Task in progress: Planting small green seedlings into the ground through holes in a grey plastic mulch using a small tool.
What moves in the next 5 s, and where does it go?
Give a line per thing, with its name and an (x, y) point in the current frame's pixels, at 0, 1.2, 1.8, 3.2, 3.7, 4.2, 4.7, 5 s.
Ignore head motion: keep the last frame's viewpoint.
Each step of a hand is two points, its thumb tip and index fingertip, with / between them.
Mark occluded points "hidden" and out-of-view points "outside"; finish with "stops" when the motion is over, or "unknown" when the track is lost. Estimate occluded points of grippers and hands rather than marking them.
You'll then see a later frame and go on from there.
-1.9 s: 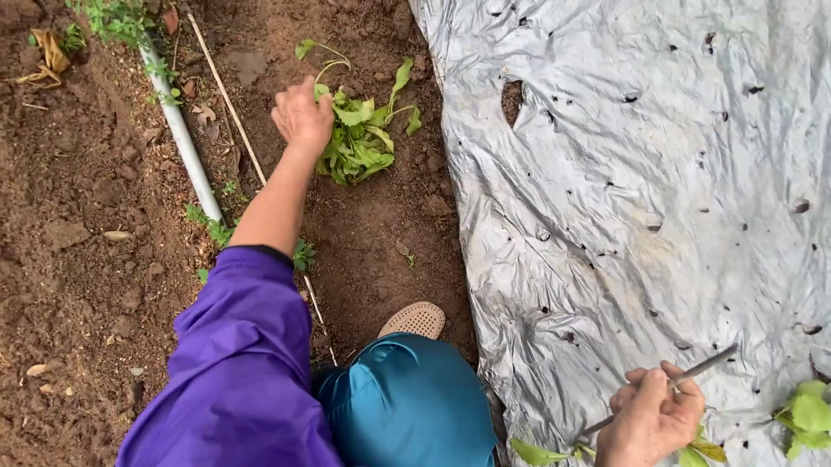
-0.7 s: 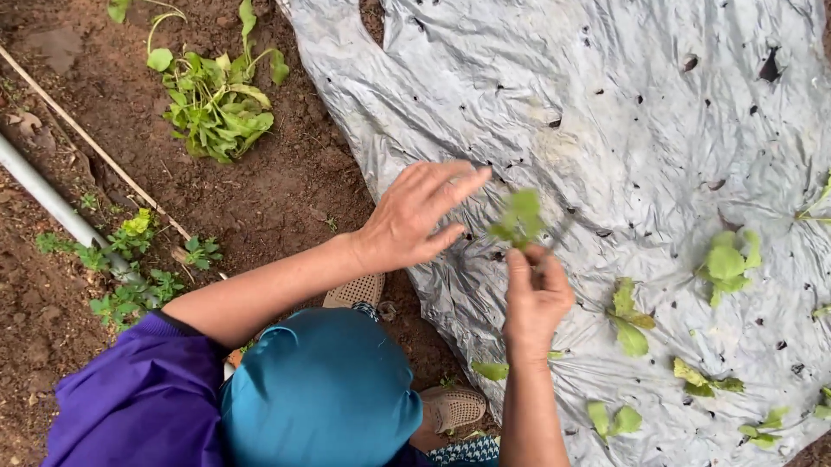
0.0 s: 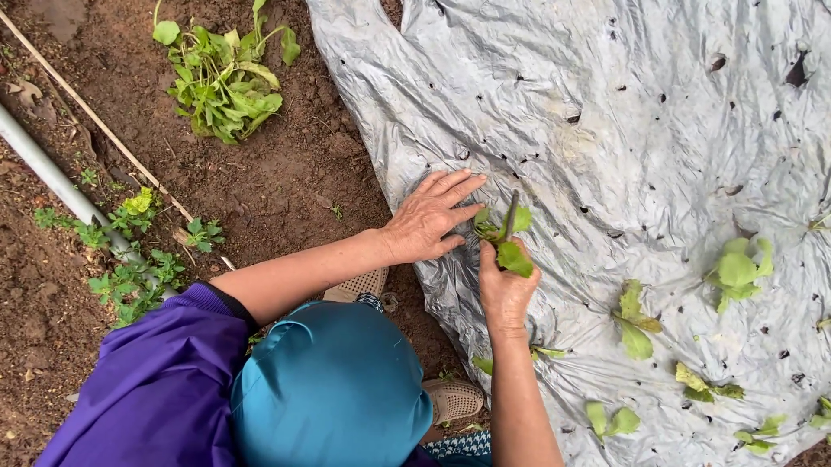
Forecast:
thin dark planting stick: (510, 221) (505, 230) (504, 222) (643, 238) (665, 239) (645, 205) (634, 189) (622, 186)
green seedling with rounded leaves: (506, 237) (479, 232) (477, 244) stops
left hand: (462, 241)/(481, 209) (481, 236)/(487, 214) (474, 230)/(478, 220) (561, 213)/(603, 169) (555, 211)/(606, 166) stops
right hand: (483, 241)/(488, 239) (493, 248)/(502, 235) (489, 248)/(505, 227) (637, 216)/(627, 214) (655, 211)/(643, 212) (637, 183)/(633, 185) (619, 171)/(612, 176) (601, 172)/(596, 178)

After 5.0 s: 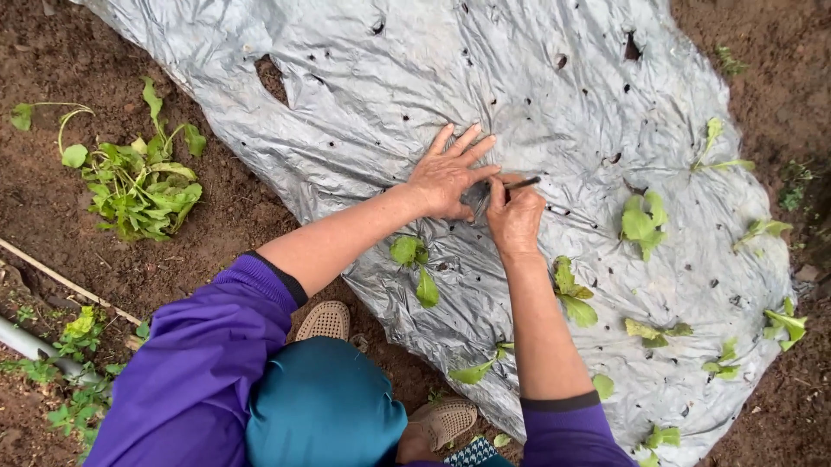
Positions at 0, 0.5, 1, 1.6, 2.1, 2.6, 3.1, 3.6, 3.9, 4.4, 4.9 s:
thin dark planting stick: (518, 184) (581, 209) (556, 278) (548, 281) (411, 213) (550, 177) (527, 164) (525, 168) (507, 170) (512, 167) (509, 195)
long-stemmed green seedling: hidden hidden hidden (122, 167) (419, 196) (547, 171) (522, 165) (517, 167) (503, 165) (509, 164) (497, 163)
left hand: (473, 221)/(497, 168) (475, 217)/(502, 167) (120, 208)/(100, 197) (112, 166)/(118, 169) (407, 214)/(403, 218) (470, 189)/(491, 161) (469, 185)/(485, 127) (462, 178)/(480, 131) (461, 178)/(481, 136) (460, 164)/(483, 147) (472, 206)/(481, 186)
right hand: (497, 177)/(495, 183) (561, 189)/(551, 199) (536, 257)/(523, 270) (534, 267)/(514, 287) (428, 222)/(421, 205) (528, 198)/(529, 201) (503, 185)/(503, 191) (500, 186)/(503, 190) (493, 186)/(501, 189) (495, 182)/(502, 178) (504, 208)/(511, 193)

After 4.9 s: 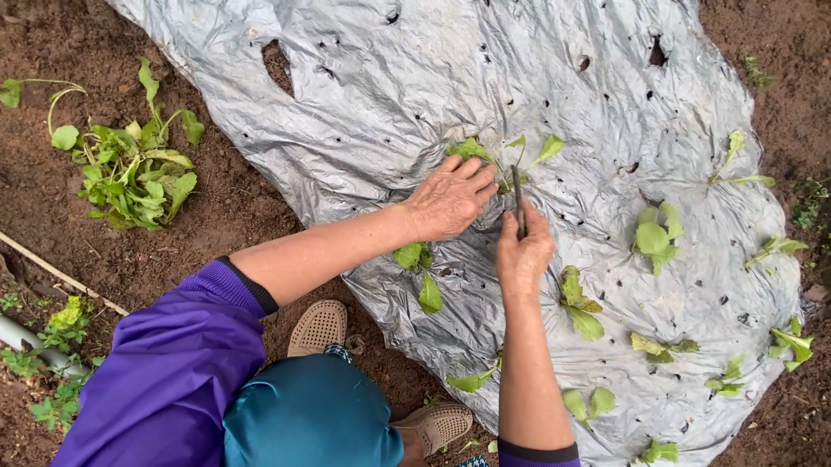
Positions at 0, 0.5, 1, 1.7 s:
thin dark planting stick: (518, 201) (528, 207) (552, 229) (506, 388)
left hand: (479, 212)/(489, 191) (486, 209)/(506, 190) (487, 220)/(521, 187) (236, 410)/(196, 370)
right hand: (512, 214)/(520, 199) (521, 219)/(530, 198) (558, 270)/(550, 240) (529, 403)/(526, 381)

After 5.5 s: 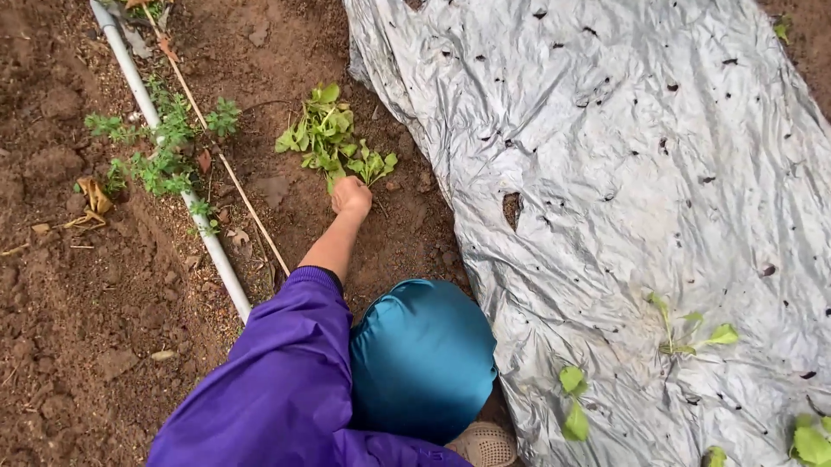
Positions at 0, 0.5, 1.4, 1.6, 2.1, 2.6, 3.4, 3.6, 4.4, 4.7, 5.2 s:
thin dark planting stick: hidden (721, 459) (727, 335) (772, 359) outside outside outside outside (733, 304) (705, 295) outside
small green seedling: (365, 173) (419, 149) (706, 323) (694, 307) (668, 255) (668, 255) (668, 255) (670, 257) (675, 264) (671, 284) outside
left hand: (365, 190)/(364, 190) (418, 173)/(412, 166) (704, 360)/(707, 351) (696, 342)/(694, 340) (764, 318)/(812, 293) (759, 327)/(800, 286) (760, 333)/(816, 288) (742, 269)/(749, 238) (656, 276)/(661, 263) (672, 279)/(677, 277) (785, 313)/(816, 292)

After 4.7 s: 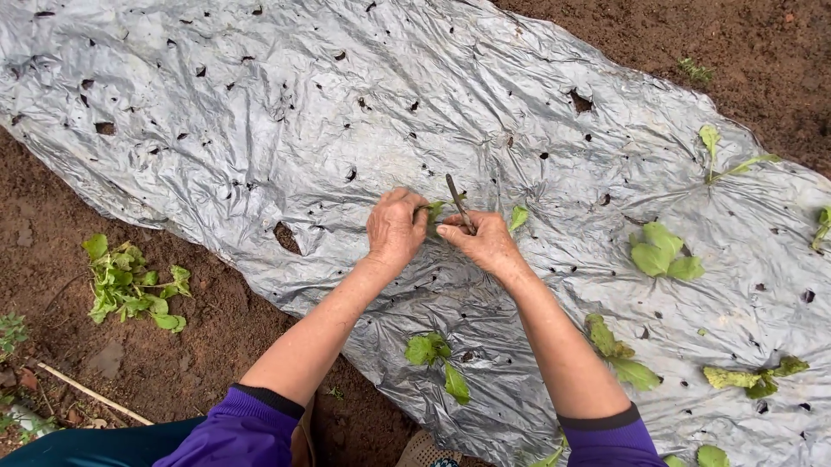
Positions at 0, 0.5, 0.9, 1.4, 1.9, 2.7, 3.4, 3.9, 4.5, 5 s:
thin dark planting stick: (460, 206) (572, 159) (583, 119) (560, 123) (566, 127) (556, 129) (570, 151) (571, 154) (571, 167) (568, 168)
small green seedling: (432, 215) (562, 174) (582, 135) (564, 136) (571, 140) (563, 139) (550, 134) (548, 130) (541, 141) (545, 148)
left hand: (424, 212)/(427, 208) (505, 182)/(510, 149) (538, 187)/(533, 135) (535, 187)/(532, 137) stops
right hand: (444, 225)/(450, 221) (537, 167)/(535, 184) (566, 143)/(573, 148) (560, 148)/(562, 146) (549, 157)/(550, 153) (553, 150)/(556, 150) (547, 151)/(547, 153) (545, 151)/(545, 143) (540, 155)/(544, 151) (547, 172)/(551, 160)

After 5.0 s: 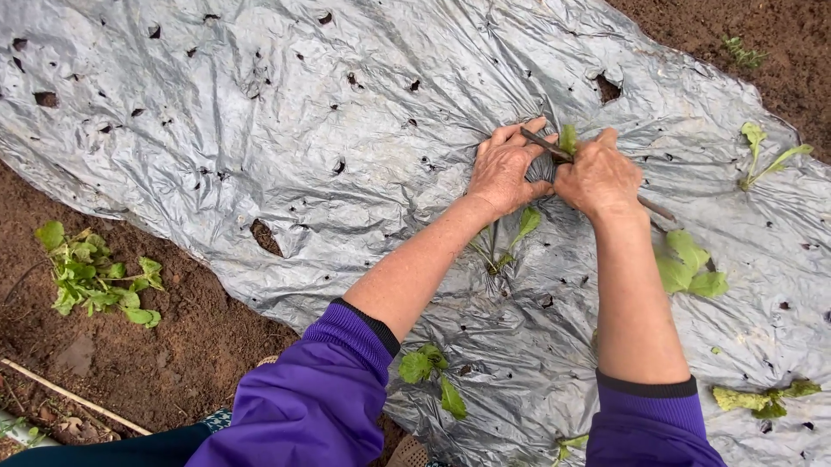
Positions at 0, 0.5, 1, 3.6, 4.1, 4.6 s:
thin dark planting stick: (595, 173) (580, 172) (761, 71) hidden (346, 287) (597, 225)
small green seedling: (566, 143) (567, 153) (592, 151) stops
small green seedling: hidden hidden hidden (149, 289) (302, 215) (573, 193)
left hand: (550, 191)/(555, 139) (551, 192)/(558, 141) (550, 193)/(557, 138) (168, 298)/(171, 299) (279, 256)/(284, 246) (490, 216)/(501, 170)
right hand: (570, 177)/(574, 160) (574, 184)/(567, 161) (742, 42)/(741, 60) unknown

